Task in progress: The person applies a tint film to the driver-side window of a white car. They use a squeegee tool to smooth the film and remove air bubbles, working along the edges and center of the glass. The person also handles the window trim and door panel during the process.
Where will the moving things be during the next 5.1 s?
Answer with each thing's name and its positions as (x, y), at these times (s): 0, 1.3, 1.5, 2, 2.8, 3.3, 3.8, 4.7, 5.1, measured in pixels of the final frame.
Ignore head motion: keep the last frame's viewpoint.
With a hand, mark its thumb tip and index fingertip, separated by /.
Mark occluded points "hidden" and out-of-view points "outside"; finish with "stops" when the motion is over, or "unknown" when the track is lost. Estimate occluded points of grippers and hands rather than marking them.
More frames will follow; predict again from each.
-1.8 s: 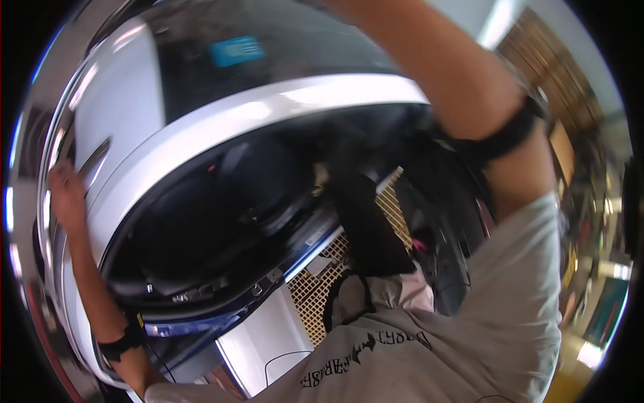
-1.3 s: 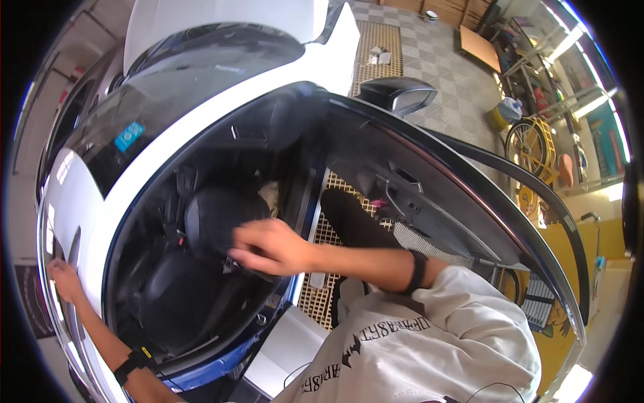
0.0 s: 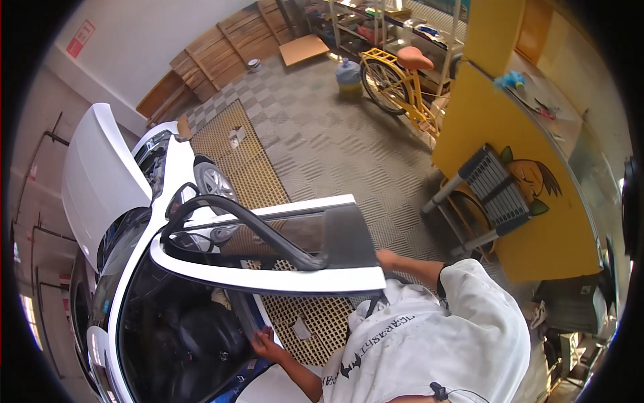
small flat dark scraper tool: hidden (426, 146) (421, 142) (394, 92) (281, 53) (278, 57) (203, 74) (155, 132) (138, 148)
white front passenger car door: (287, 237) (271, 255) (271, 255) (271, 255) (271, 255) (271, 255) (271, 255) (271, 255) hidden
left hand: (257, 333)/(257, 331) (409, 272)/(407, 272) (412, 250)/(409, 250) (328, 153)/(330, 156) (279, 94)/(281, 97) (218, 85)/(219, 88) (215, 101)/(218, 101) (164, 142)/(165, 141) (124, 174)/(126, 175)
right hand: (370, 266)/(372, 263) (423, 145)/(428, 149) (417, 136)/(423, 141) (392, 90)/(395, 93) (279, 52)/(283, 53) (273, 59)/(275, 59) (202, 75)/(203, 75) (154, 134)/(155, 133) (137, 150)/(138, 149)

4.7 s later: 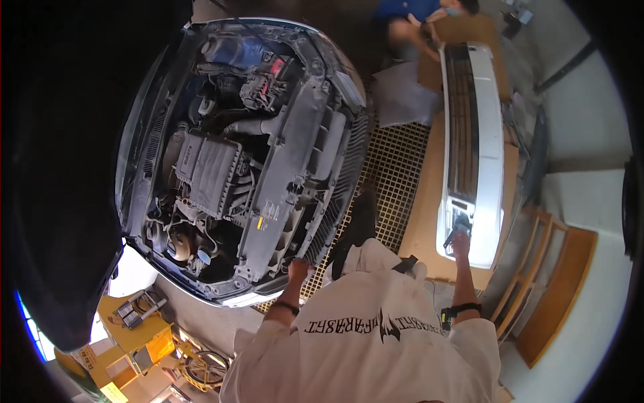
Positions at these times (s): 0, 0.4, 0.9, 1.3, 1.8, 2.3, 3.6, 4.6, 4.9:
small flat dark scraper tool: (451, 238) (460, 167) (413, 32) outside outside outside outside (157, 25) (144, 30)
left hand: (311, 263)/(311, 266) (348, 103)/(351, 105) (345, 34)/(344, 37) outside (282, 21)/(282, 23) outside/(234, 0) outside (189, 15)/(190, 18) (169, 29)/(168, 33)
right hand: (452, 232)/(452, 234) (463, 160)/(462, 163) (411, 27)/(415, 30) outside outside outside outside (156, 25)/(156, 26) (144, 29)/(144, 31)

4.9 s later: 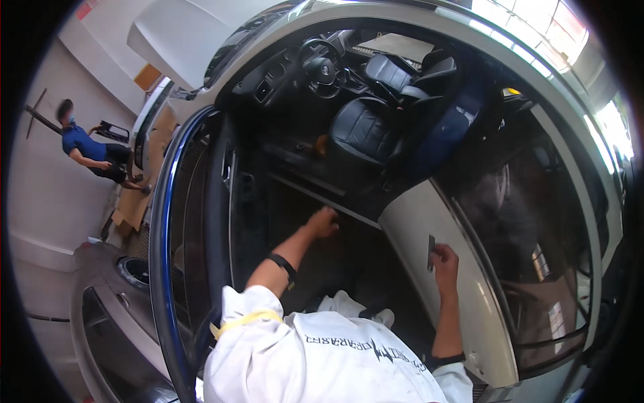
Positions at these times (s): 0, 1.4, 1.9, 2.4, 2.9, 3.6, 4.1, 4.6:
small flat dark scraper tool: (431, 253) hidden (475, 23) (482, 29) (475, 21) stops
left hand: (337, 228)/(336, 216) (314, 22)/(317, 8) (310, 31)/(313, 24) (312, 30)/(315, 22) (319, 11)/(322, 13) (323, 11)/(321, 14) (324, 14)/(321, 15) (315, 10)/(314, 13)

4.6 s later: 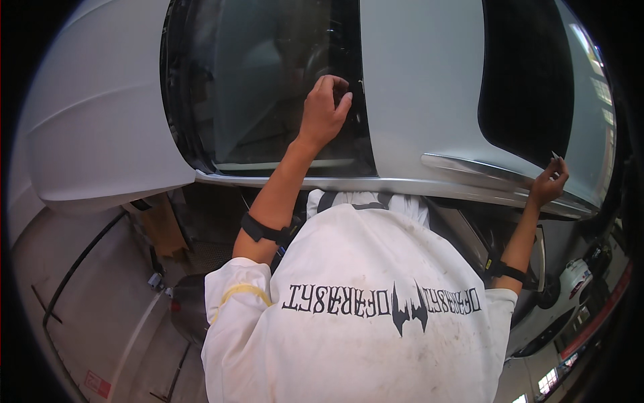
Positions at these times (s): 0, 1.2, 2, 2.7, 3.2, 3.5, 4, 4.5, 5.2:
small flat dark scraper tool: (556, 157) (459, 63) (353, 160) (343, 103) (348, 93) (350, 90) (360, 86) (360, 81) (356, 103)
thin strip of trimmed film: (356, 86) (204, 250) (345, 187) hidden hidden hidden hidden hidden hidden
left hand: (353, 93)/(346, 86) (205, 257)/(218, 259) (346, 170)/(365, 147) (340, 109)/(336, 107) (359, 90)/(352, 90) (363, 87)/(355, 88) (370, 84)/(362, 85) (370, 83)/(362, 84) (363, 104)/(356, 102)
right hand: (554, 158)/(560, 158) (459, 70)/(460, 58) (363, 158)/(357, 150) (420, 47)/(413, 38) (418, 47)/(415, 40) (418, 45)/(414, 38) stops

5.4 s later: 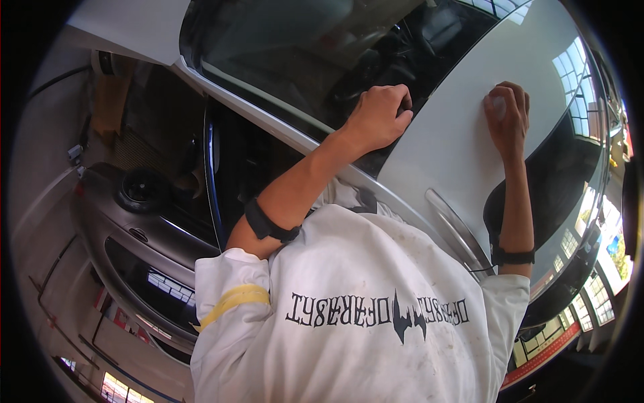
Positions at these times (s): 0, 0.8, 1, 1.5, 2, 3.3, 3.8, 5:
small flat dark scraper tool: (404, 105) (413, 84) (417, 101) (425, 96) hidden (205, 132) (251, 109) (217, 98)
left hand: (410, 111)/(404, 105) (412, 93)/(407, 85) (411, 109)/(409, 99) (419, 102)/(416, 95) (424, 96)/(428, 94) (207, 140)/(210, 133) (247, 119)/(241, 98) (213, 93)/(223, 90)

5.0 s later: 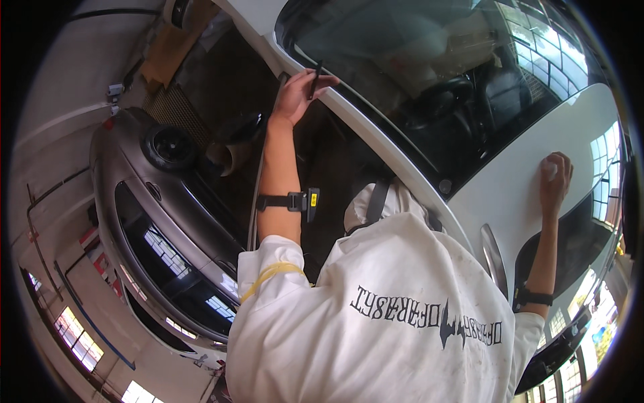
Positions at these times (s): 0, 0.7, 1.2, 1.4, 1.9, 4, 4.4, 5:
small flat dark scraper tool: (315, 81) (451, 139) (558, 163) (560, 168) (550, 156) (543, 145) stops
left hand: (313, 75)/(323, 76) (451, 150)/(449, 145) (349, 89)/(325, 80) (348, 90)/(330, 81) (319, 82)/(311, 75) (343, 95)/(327, 83) (361, 107)/(343, 89) (350, 108)/(352, 103)
right hand: (548, 160)/(551, 159) (451, 163)/(452, 159) (551, 171)/(551, 172) (555, 172)/(554, 175) (544, 166)/(544, 166) (537, 161)/(538, 164) stops

